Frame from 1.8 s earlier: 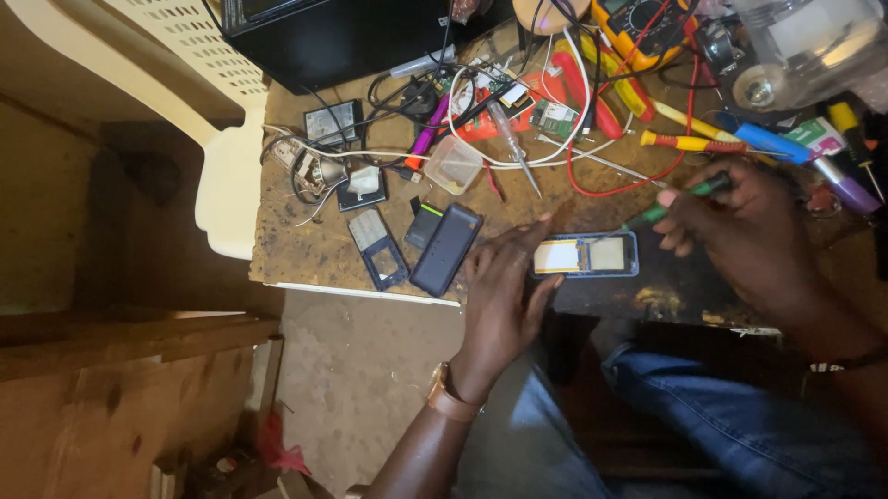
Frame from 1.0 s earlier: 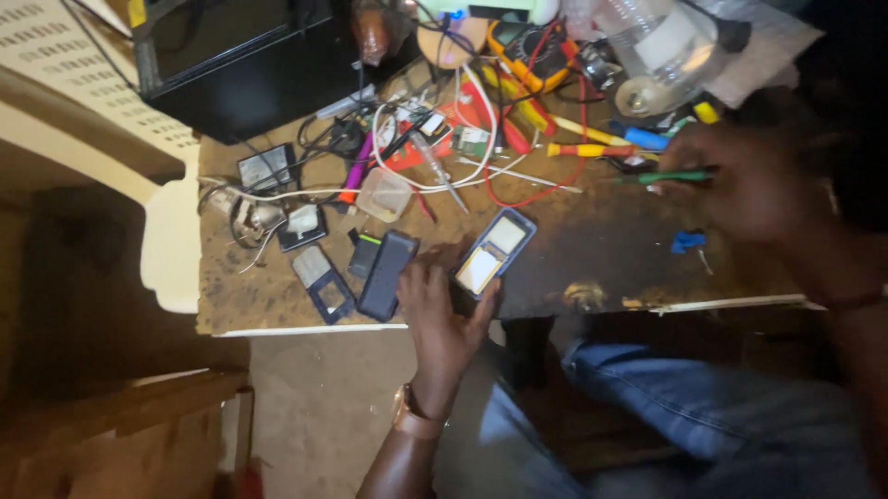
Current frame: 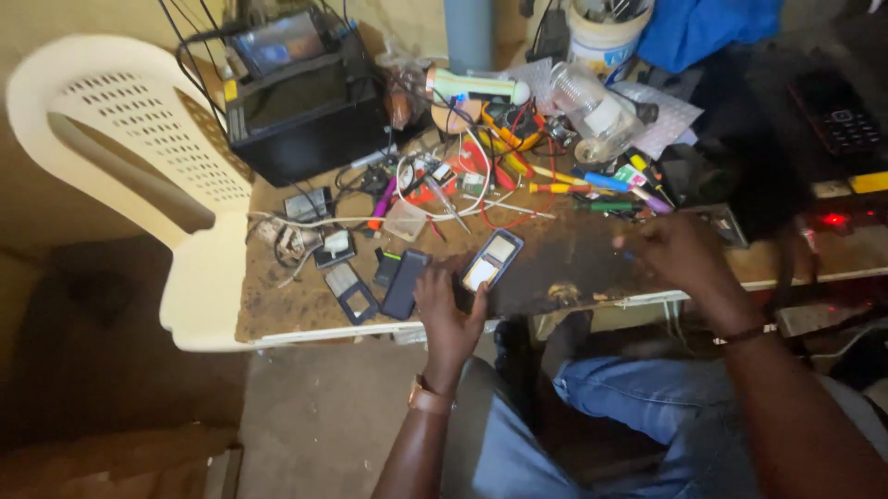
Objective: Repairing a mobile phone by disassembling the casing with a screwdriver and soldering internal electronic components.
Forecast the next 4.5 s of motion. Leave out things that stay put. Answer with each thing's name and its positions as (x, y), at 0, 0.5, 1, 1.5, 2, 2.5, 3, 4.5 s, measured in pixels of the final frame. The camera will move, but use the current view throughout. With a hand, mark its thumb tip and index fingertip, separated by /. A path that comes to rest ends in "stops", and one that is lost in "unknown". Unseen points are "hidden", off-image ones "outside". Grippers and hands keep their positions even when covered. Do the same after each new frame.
black-handled soldering iron: hidden hidden hidden outside (862, 379) (870, 400) (886, 402) (867, 419)
left hand: (482, 281)/(463, 266) (467, 297)/(438, 264) (767, 294)/(771, 274) outside (854, 380)/(860, 389) (868, 410)/(861, 415) (884, 413)/(859, 417) (859, 427)/(845, 441)
right hand: (613, 243)/(633, 251) (716, 171)/(757, 109) outside (887, 360)/outside outside outside outside outside

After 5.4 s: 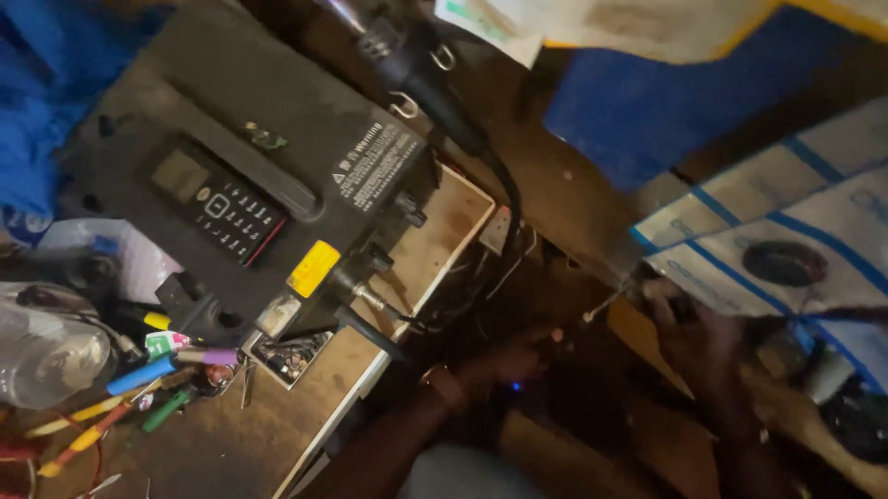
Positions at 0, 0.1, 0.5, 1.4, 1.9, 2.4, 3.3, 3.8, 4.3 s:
black-handled soldering iron: (570, 330) (570, 330) (565, 327) (565, 325) (564, 327) (562, 320) outside (280, 372) (307, 409)
left hand: (560, 353)/(569, 335) (552, 351)/(564, 339) (565, 340)/(570, 332) (552, 344)/(562, 349) (538, 321)/(560, 326) (547, 341)/(560, 334) outside outside outside
right hand: (647, 291)/(653, 277) (646, 294)/(651, 290) (646, 287)/(650, 285) (644, 290)/(654, 287) (651, 285)/(658, 279) (659, 284)/(681, 259) outside (281, 349)/(280, 348) (332, 396)/(302, 400)

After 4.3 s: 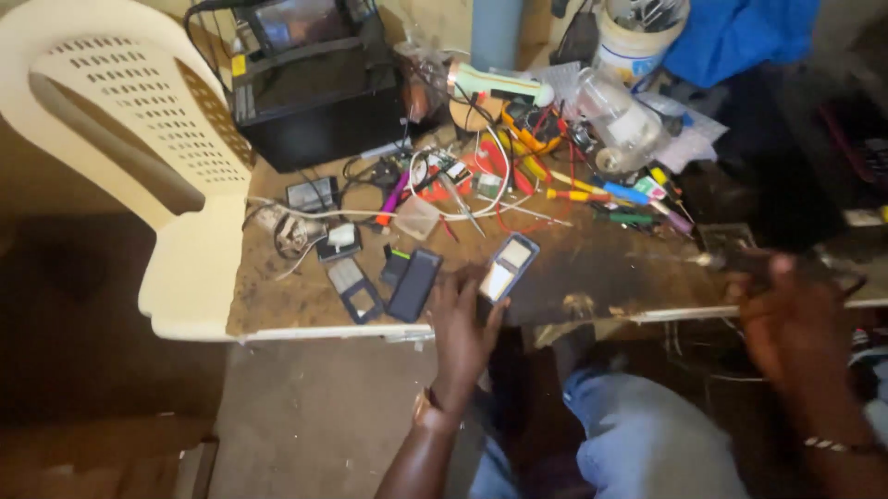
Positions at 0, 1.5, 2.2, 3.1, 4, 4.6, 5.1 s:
opened blue phone body: (508, 269) (518, 233) (516, 232) (515, 233) (506, 232) stops
black-handled soldering iron: (742, 262) (668, 276) (665, 273) (675, 282) (610, 292) stops
left hand: (505, 294)/(489, 270) (508, 269)/(493, 250) stops
right hand: (765, 269)/(768, 251) (692, 272)/(684, 269) (685, 271)/(679, 266) (696, 284)/(693, 278) (629, 298)/(626, 287) stops

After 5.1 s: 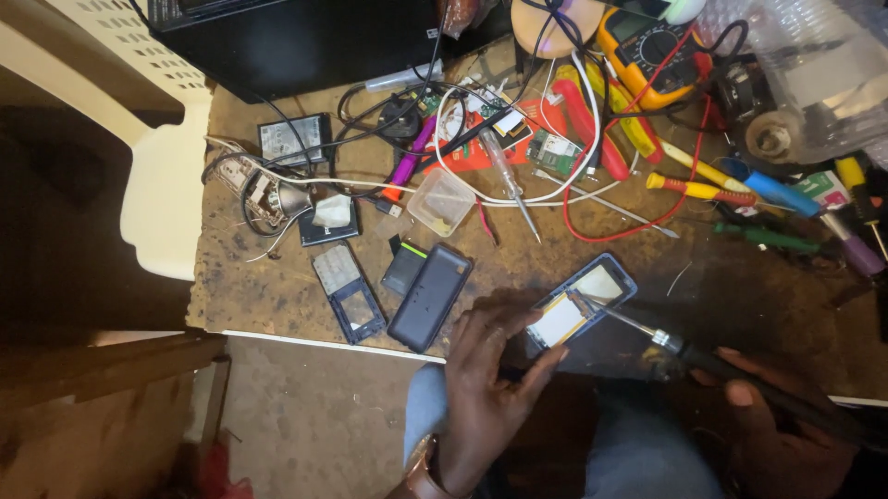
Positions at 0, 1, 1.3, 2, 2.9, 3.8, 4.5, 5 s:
black-handled soldering iron: (703, 359) (704, 358) (702, 358) (716, 361) (799, 370) (771, 377) (730, 371) (716, 368)
right hand: (735, 383)/(727, 352) (734, 380)/(727, 352) (733, 377)/(729, 352) (758, 385)/(745, 357) (832, 395)/(826, 375) (816, 411)/(790, 380) (766, 405)/(762, 377) (750, 390)/(731, 361)

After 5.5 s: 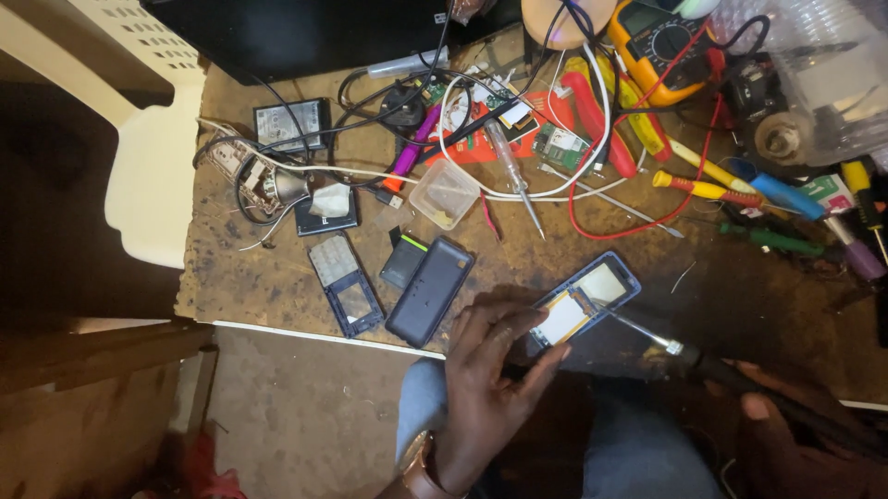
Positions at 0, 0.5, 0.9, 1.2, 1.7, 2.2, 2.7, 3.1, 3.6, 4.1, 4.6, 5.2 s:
right hand: (746, 392)/(730, 362) (749, 395)/(735, 367) (746, 396)/(737, 359) (751, 398)/(744, 369) (748, 398)/(736, 366) (743, 394)/(737, 368) (744, 401)/(720, 365) (750, 399)/(742, 370) (749, 395)/(746, 371) (739, 394)/(727, 361) (737, 386)/(727, 361) (742, 386)/(735, 363)

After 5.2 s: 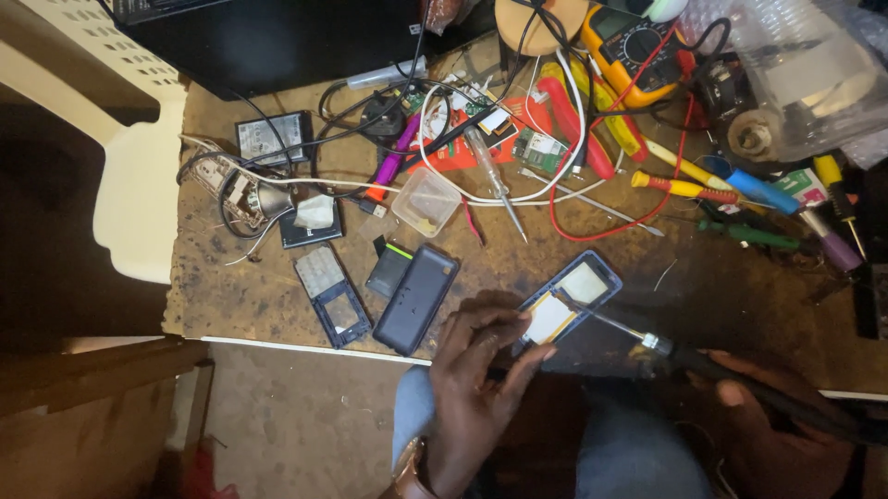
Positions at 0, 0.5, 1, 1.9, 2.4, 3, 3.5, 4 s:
black-handled soldering iron: (692, 360) (688, 358) (693, 362) (689, 358) (695, 361) (690, 359) (697, 360) (790, 359)
right hand: (727, 381)/(719, 358) (716, 381)/(711, 357) (727, 386)/(713, 360) (720, 382)/(713, 357) (727, 381)/(715, 360) (721, 380)/(711, 359) (739, 374)/(717, 370) (840, 367)/(820, 362)

